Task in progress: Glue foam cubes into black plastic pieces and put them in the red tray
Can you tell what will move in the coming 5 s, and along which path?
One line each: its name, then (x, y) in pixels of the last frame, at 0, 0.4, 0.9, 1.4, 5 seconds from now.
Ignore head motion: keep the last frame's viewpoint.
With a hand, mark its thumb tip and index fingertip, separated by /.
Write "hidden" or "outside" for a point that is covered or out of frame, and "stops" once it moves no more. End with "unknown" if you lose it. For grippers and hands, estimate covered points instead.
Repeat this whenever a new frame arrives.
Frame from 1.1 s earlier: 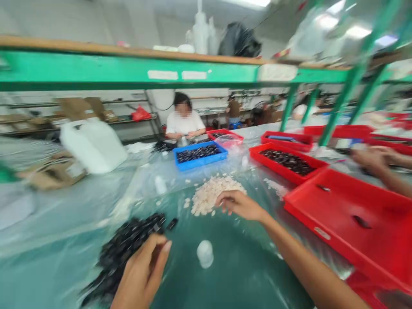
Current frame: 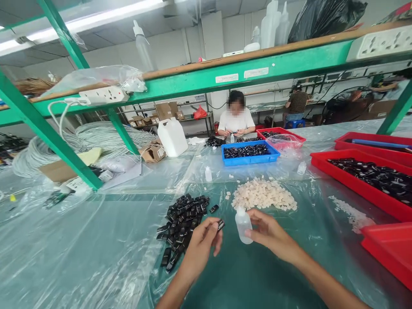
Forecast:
small translucent glue bottle: (244, 226) (245, 216) (246, 218) (250, 220) hidden
black plastic piece: (220, 225) (224, 216) (228, 219) (231, 222) hidden
left hand: (222, 222)/(226, 225) (227, 218)/(231, 212) (225, 224)/(231, 213) (224, 226)/(234, 216) unknown
right hand: (244, 229)/(240, 224) (245, 223)/(242, 215) (251, 226)/(244, 212) (258, 231)/(247, 215) unknown

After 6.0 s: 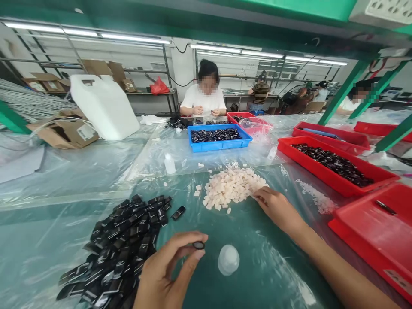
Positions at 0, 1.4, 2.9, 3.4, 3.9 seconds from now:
black plastic piece: (198, 245) (194, 282) (190, 293) (181, 278) hidden
left hand: (199, 248)/(205, 243) (202, 282)/(210, 286) (196, 286)/(203, 305) (189, 263)/(196, 276) unknown
right hand: (252, 199)/(252, 197) (196, 296)/(211, 300) unknown

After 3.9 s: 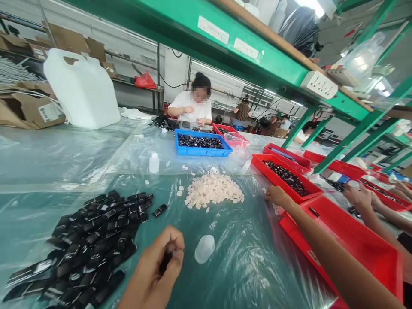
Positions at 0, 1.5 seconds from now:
right hand: (261, 196)/(263, 192) (179, 295)/(186, 289)

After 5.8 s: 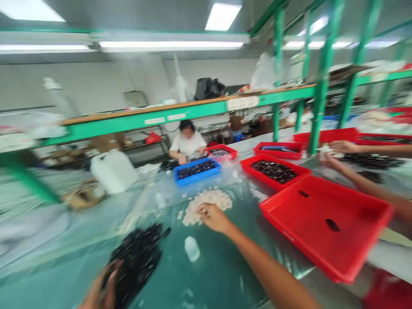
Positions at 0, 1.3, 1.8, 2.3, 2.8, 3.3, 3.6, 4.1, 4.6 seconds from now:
small translucent glue bottle: (192, 249) (180, 237) (182, 239) (185, 241) (185, 237) (185, 228) (184, 236) (183, 240) (184, 240)
right hand: (192, 218)/(193, 214) (178, 244)/(174, 233) (181, 244)/(173, 233) (185, 241)/(176, 232) (182, 242)/(176, 230) (181, 232)/(177, 225) (182, 239)/(175, 229) (182, 242)/(175, 233) (176, 245)/(173, 233)

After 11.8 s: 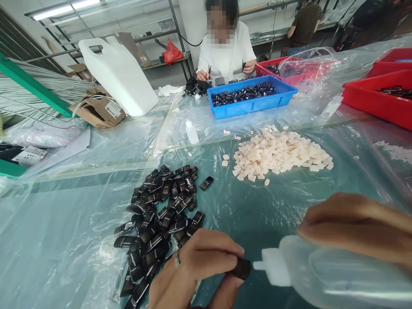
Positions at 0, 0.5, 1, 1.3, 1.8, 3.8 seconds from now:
small translucent glue bottle: hidden (258, 229) (250, 236) stops
black plastic piece: hidden hidden hidden (195, 229) (212, 287) hidden

